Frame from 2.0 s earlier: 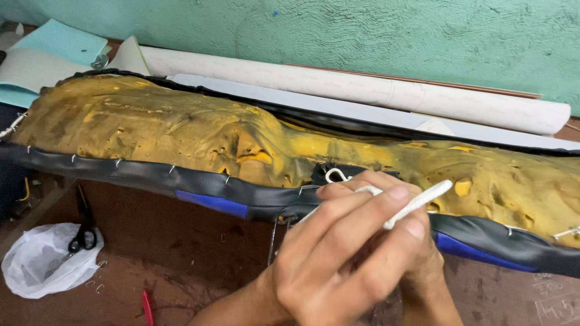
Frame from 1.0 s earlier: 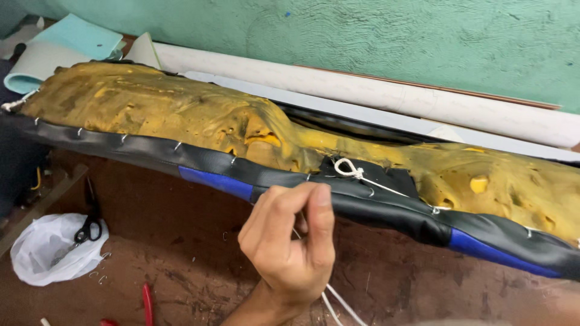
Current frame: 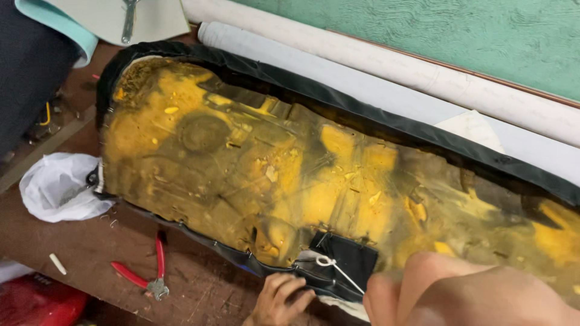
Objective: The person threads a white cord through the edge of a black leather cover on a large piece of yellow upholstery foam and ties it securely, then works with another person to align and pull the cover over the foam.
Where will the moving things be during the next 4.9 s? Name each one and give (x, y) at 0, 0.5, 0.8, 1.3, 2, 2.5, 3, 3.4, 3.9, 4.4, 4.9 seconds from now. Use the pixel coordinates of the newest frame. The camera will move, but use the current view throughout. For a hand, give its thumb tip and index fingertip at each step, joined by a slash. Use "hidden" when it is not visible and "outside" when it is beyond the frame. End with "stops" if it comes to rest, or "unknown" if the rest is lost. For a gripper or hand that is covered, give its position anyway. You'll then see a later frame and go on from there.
yellow foam seat cushion with black leather cover: (344, 186) (354, 200) (346, 218) stops
long white cord: (349, 309) (393, 301) (449, 278) (479, 268) (393, 178) (382, 194) (379, 198) (372, 209) (374, 199) (346, 194) (319, 177)
left hand: (309, 294)/(310, 290) (360, 282)/(369, 286) (482, 159)/(464, 172) (426, 128)/(427, 170) (429, 126)/(419, 123) (361, 157)/(356, 147) (337, 156)/(336, 157) (317, 164)/(314, 165) (235, 161)/(238, 163) (181, 154)/(191, 149) (120, 135)/(123, 117)
right hand: (419, 284)/(434, 304) (423, 229)/(414, 192) (466, 176)/(476, 122) (495, 175)/(474, 165) (411, 185)/(411, 164) (422, 156)/(423, 150) (410, 166)/(414, 146) (375, 182)/(366, 169) (284, 174)/(278, 166) (195, 149)/(196, 123) (131, 121)/(125, 102)

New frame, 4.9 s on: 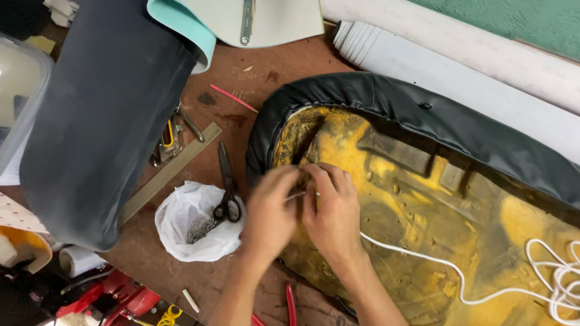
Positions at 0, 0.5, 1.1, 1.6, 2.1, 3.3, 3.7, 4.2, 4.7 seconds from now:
long white cord: (555, 281) (549, 277) (579, 286) outside (553, 251) stops
black-handled scissors: (227, 190) (224, 196) (406, 199) (474, 214) (460, 206) (476, 153) (466, 157) (464, 158) (457, 154)
left hand: (289, 196)/(293, 174) (235, 179)/(231, 174) (308, 193)/(310, 173) (395, 162)/(399, 151) (396, 129)/(399, 130) (409, 128)/(410, 121) (408, 121)/(410, 118) (404, 123)/(412, 115) (400, 123)/(403, 121)
right hand: (313, 189)/(308, 165) (294, 184)/(288, 167) (407, 163)/(409, 141) (449, 170)/(445, 175) (417, 165)/(437, 176) (440, 126)/(446, 130) (422, 132)/(437, 133) (418, 131)/(432, 133) (414, 130)/(426, 121)

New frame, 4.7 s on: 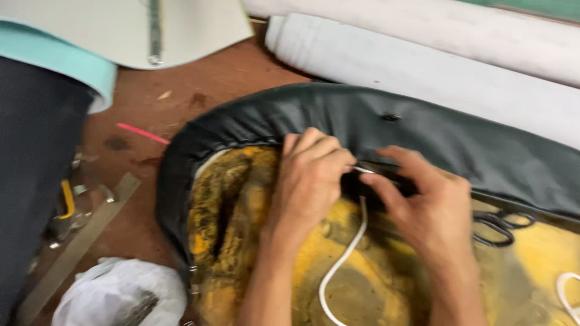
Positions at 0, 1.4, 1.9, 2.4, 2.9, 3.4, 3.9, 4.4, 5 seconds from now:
long white cord: (568, 297) (568, 297) (568, 297) (568, 297) (568, 297) (568, 297) outside outside outside
black-handled scissors: (440, 203) (448, 192) (443, 188) (442, 188) (440, 190) (479, 201) (486, 233) (467, 235) (469, 236)
left hand: (348, 164)/(351, 162) (360, 161)/(362, 157) (350, 160)/(359, 157) (355, 162)/(360, 155) (355, 161)/(363, 153) (361, 169)/(364, 155) (377, 204)/(371, 197) (379, 181)/(384, 171) (379, 182)/(384, 169)
right hand: (369, 175)/(386, 158) (374, 171)/(387, 160) (372, 170)/(386, 156) (371, 170)/(385, 159) (368, 170)/(382, 156) (409, 164)/(430, 151) (411, 186)/(421, 171) (405, 198)/(407, 180) (403, 191)/(408, 176)

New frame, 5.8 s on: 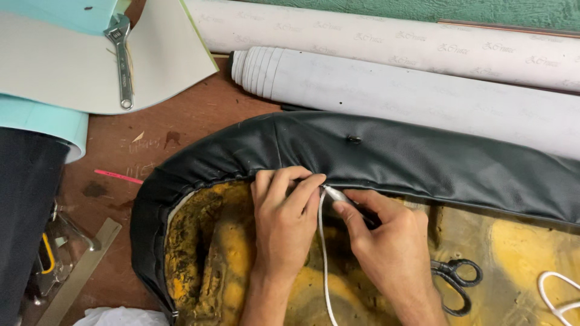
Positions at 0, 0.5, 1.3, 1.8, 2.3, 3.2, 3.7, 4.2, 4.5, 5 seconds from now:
long white cord: (558, 301) (567, 304) outside outside outside outside outside outside outside outside
black-handled scissors: (401, 245) (403, 244) (404, 254) (391, 258) (381, 275) (376, 272) (373, 272) (379, 267) (368, 266) (364, 263)
left hand: (319, 188)/(321, 175) (318, 188)/(320, 177) (315, 188)/(318, 177) (317, 190)/(321, 178) (321, 184)/(321, 172) (320, 182)/(321, 171) (321, 181)/(321, 169) (321, 184)/(321, 168) (320, 180)/(320, 165) (315, 176)/(316, 161)
right hand: (341, 203)/(349, 192) (340, 204)/(348, 194) (337, 203)/(345, 196) (336, 198)/(344, 197) (338, 202)/(347, 195) (335, 196)/(344, 195) (335, 196)/(343, 193) (335, 193)/(344, 191) (334, 188)/(344, 181) (332, 188)/(340, 181)

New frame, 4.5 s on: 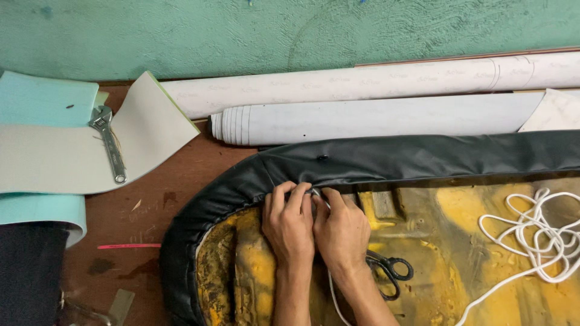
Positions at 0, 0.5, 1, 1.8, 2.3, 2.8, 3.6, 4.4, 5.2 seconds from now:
long white cord: (538, 235) (528, 232) (526, 231) (529, 224) (525, 221) (517, 222) (511, 220) (516, 219) (517, 217)
black-handled scissors: (358, 245) (355, 240) (353, 242) (363, 245) (371, 248) (368, 248) stops

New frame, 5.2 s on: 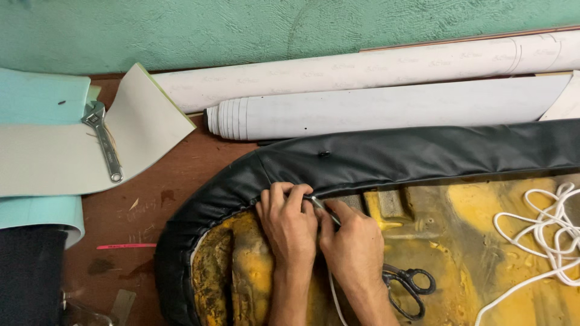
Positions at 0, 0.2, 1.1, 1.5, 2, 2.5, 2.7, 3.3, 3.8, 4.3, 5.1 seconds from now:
long white cord: (550, 231) (550, 231) (558, 233) (561, 237) (558, 251) (557, 228) (558, 223) outside (560, 241) (551, 236) (538, 236)
black-handled scissors: (372, 255) (368, 255) (363, 250) (364, 248) (373, 232) (364, 237) (366, 236) (378, 236) (391, 237) (391, 238) (386, 242)
left hand: (305, 200)/(307, 189) (304, 199)/(307, 190) (308, 194)/(306, 183) (304, 194)/(305, 182) (305, 195)/(302, 184) (305, 189)/(307, 176) (304, 190)/(306, 179) (296, 197)/(298, 191) (309, 203)/(304, 192) stops
right hand: (322, 210)/(325, 203) (321, 208)/(325, 203) (322, 199)/(328, 191) (322, 200)/(327, 192) (321, 198)/(325, 189) (319, 194)/(323, 188) (322, 197)/(325, 191) (324, 185)/(328, 176) (333, 196)/(336, 193) (334, 198)/(338, 195) (327, 207)/(331, 201)

